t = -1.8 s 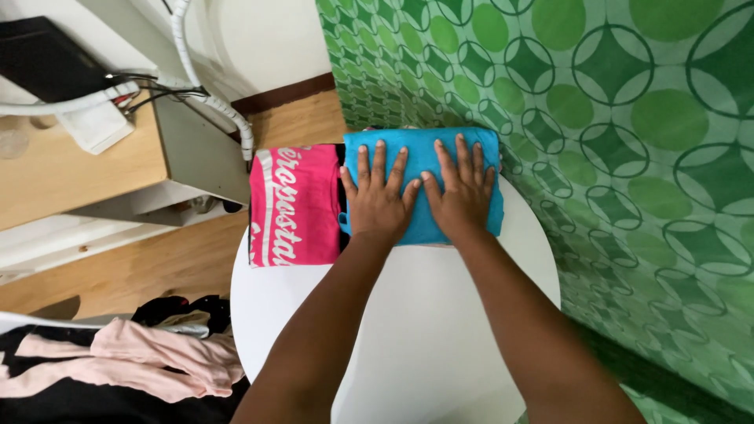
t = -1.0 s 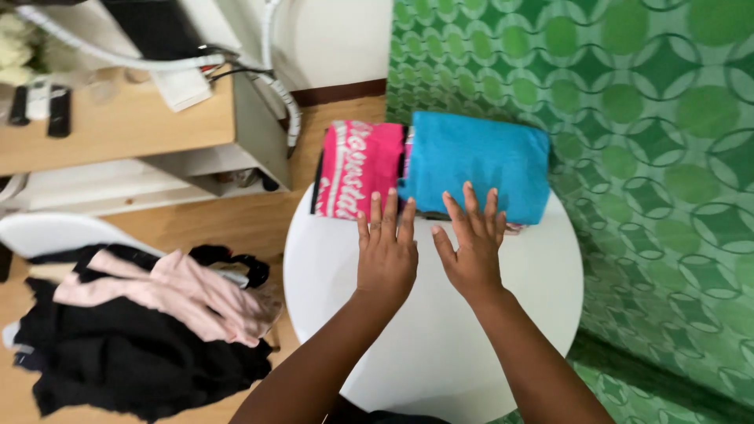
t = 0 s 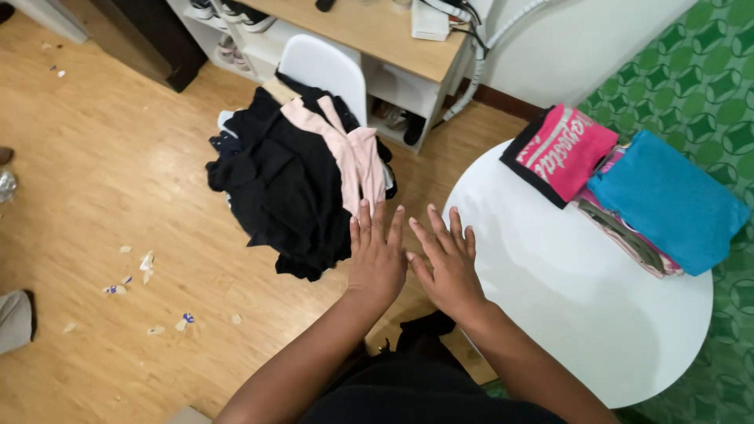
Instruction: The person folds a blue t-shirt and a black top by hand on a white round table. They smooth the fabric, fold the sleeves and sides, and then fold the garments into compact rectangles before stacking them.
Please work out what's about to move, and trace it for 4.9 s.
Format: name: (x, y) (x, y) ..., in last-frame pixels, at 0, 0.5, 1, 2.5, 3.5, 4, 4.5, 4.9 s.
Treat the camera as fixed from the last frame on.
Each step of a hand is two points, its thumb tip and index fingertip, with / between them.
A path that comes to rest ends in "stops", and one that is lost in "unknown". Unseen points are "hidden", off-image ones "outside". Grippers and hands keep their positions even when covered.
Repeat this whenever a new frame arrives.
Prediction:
black long-sleeved top: (283, 183) (283, 183) (283, 183) (283, 183) (308, 163) (277, 152) (284, 137) (286, 146)
left hand: (406, 253)/(399, 208) (352, 269)/(340, 225) (291, 270)/(271, 228) (297, 173)/(288, 137) (251, 166)/(248, 144) (256, 152)/(239, 126) (219, 104)/(234, 101) (220, 77)/(228, 89)
right hand: (411, 258)/(415, 223) (355, 274)/(353, 238) (319, 280)/(320, 245) (315, 178)/(307, 153) (298, 171)/(307, 161) (211, 76)/(209, 80) (212, 101)/(245, 68) (250, 124)/(254, 117)

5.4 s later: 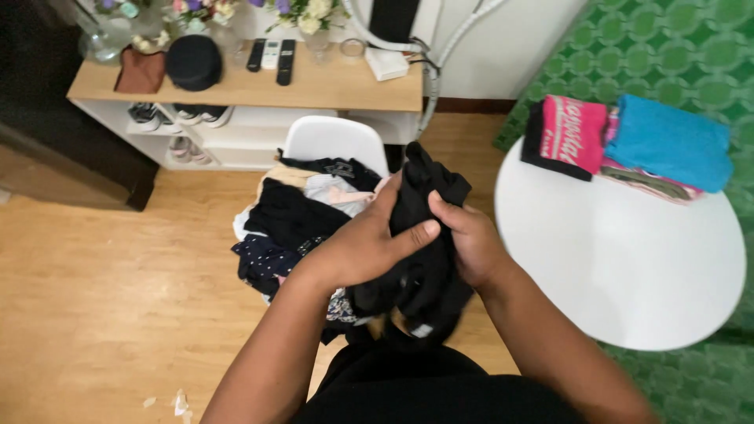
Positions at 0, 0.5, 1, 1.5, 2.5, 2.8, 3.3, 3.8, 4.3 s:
black long-sleeved top: (422, 259) (581, 310) (712, 372) (703, 404) (688, 408) (682, 405) outside outside outside
left hand: (429, 225)/(400, 170) (549, 250)/(547, 239) (575, 279)/(579, 246) (616, 280)/(625, 273) (639, 287)/(612, 276) (658, 315)/(630, 285) (731, 395)/(752, 398) outside (734, 417)/(733, 392)
right hand: (436, 194)/(413, 193) (595, 268)/(574, 258) outside (753, 407)/outside outside/(715, 410) outside outside/(729, 401) outside outside

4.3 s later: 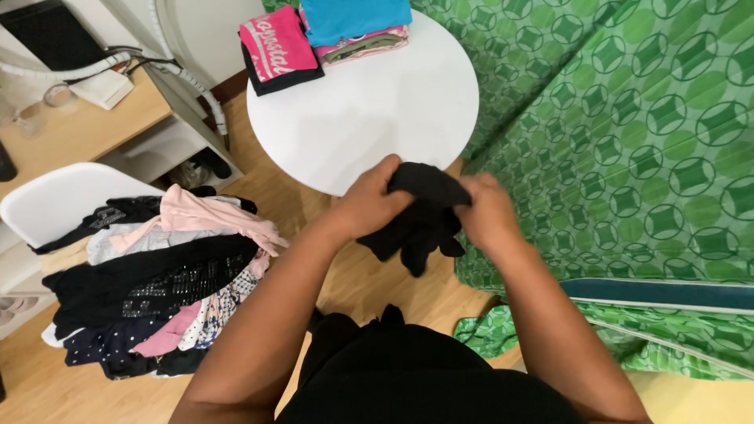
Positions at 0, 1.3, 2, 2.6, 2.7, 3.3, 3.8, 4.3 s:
black long-sleeved top: (422, 212) (396, 212) (387, 182) (388, 191) (389, 192) (378, 181) (385, 175) (383, 132)
left hand: (404, 197)/(403, 178) (412, 181)/(408, 175) (381, 141)/(384, 128) (376, 157)/(380, 139) (377, 160)/(380, 143) (293, 155)/(307, 146) (256, 162)/(258, 144) (264, 136)/(267, 139)
right hand: (462, 208)/(454, 184) (432, 201)/(429, 196) (460, 191)/(458, 190) (494, 172)/(487, 157) (494, 174)/(486, 160) (521, 136)/(516, 121) (526, 110)/(525, 92) (481, 42)/(481, 26)

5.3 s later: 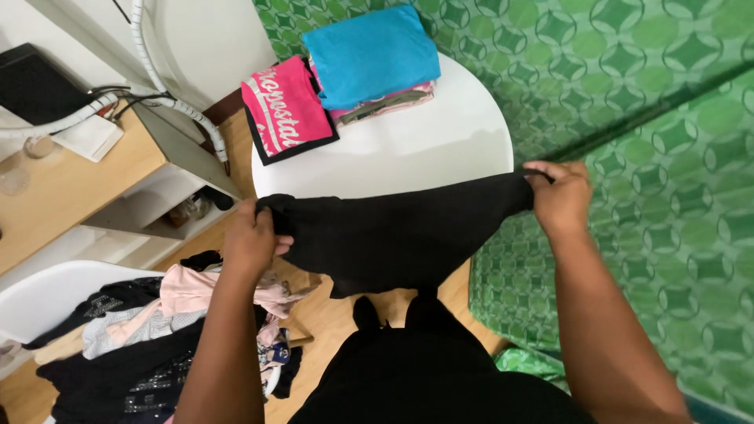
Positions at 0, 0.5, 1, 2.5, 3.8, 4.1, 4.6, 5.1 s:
black long-sleeved top: (389, 236) (410, 149) (390, 158) (399, 186) (398, 186) (403, 182) (402, 188) (400, 190)
left hand: (265, 208)/(270, 204) (318, 117)/(285, 84) (392, 231)/(369, 207) (334, 253)/(330, 243) (344, 257)/(341, 252) (345, 251)/(323, 249) (330, 251)/(301, 270) (320, 260)/(289, 287)
right hand: (531, 177)/(533, 165) (499, 87)/(533, 42) (446, 178)/(451, 149) (454, 179)/(439, 174) (492, 149)/(474, 146) (490, 143)/(525, 110) (493, 140)/(517, 146) (512, 210)/(530, 211)

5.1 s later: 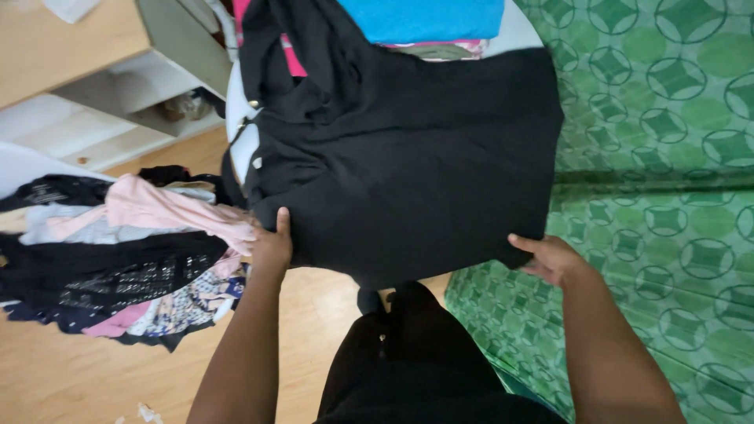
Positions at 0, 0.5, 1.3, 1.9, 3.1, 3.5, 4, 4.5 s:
black long-sleeved top: (401, 165) (397, 193) (394, 201) (392, 187) (399, 161) (399, 155) (404, 159) (407, 144)
left hand: (283, 210)/(244, 226) (276, 274)/(268, 265) (257, 273)/(259, 265) (259, 218)/(246, 215) (320, 166)/(280, 115) (325, 175)/(304, 147) (329, 195)/(303, 174) (331, 179)/(317, 158)
right hand: (511, 236)/(532, 241) (535, 266)/(535, 260) (545, 283)/(581, 259) (551, 263)/(552, 258) (503, 202)/(515, 182) (473, 189)/(496, 160) (477, 175)/(491, 142) (485, 137)/(496, 105)

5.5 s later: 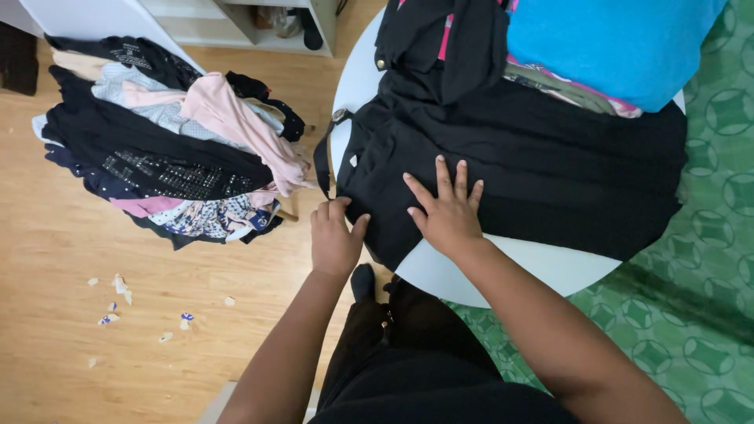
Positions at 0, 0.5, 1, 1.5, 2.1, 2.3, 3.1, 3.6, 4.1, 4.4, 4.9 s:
black long-sleeved top: (495, 159) (495, 165) (500, 166) (519, 157) (525, 147) (527, 142) (541, 137) (536, 138) (537, 141) (551, 135) (534, 139)
left hand: (368, 218)/(350, 201) (365, 219)/(354, 213) (416, 216)/(430, 200) (439, 203)/(436, 201) (459, 172)/(453, 166) (454, 150)/(444, 131) (479, 135)/(492, 103) (479, 183)/(466, 136) (487, 168)/(474, 129) (511, 111)/(518, 100) (489, 88)/(503, 66)
right hand: (410, 211)/(405, 176) (416, 208)/(413, 173) (406, 239)/(425, 220) (463, 212)/(475, 201) (578, 214)/(576, 193) (601, 193)/(618, 173) (636, 178)/(648, 168) (634, 184)/(641, 174) (636, 181)/(650, 162) (648, 145)/(646, 131) (647, 117)/(674, 91)

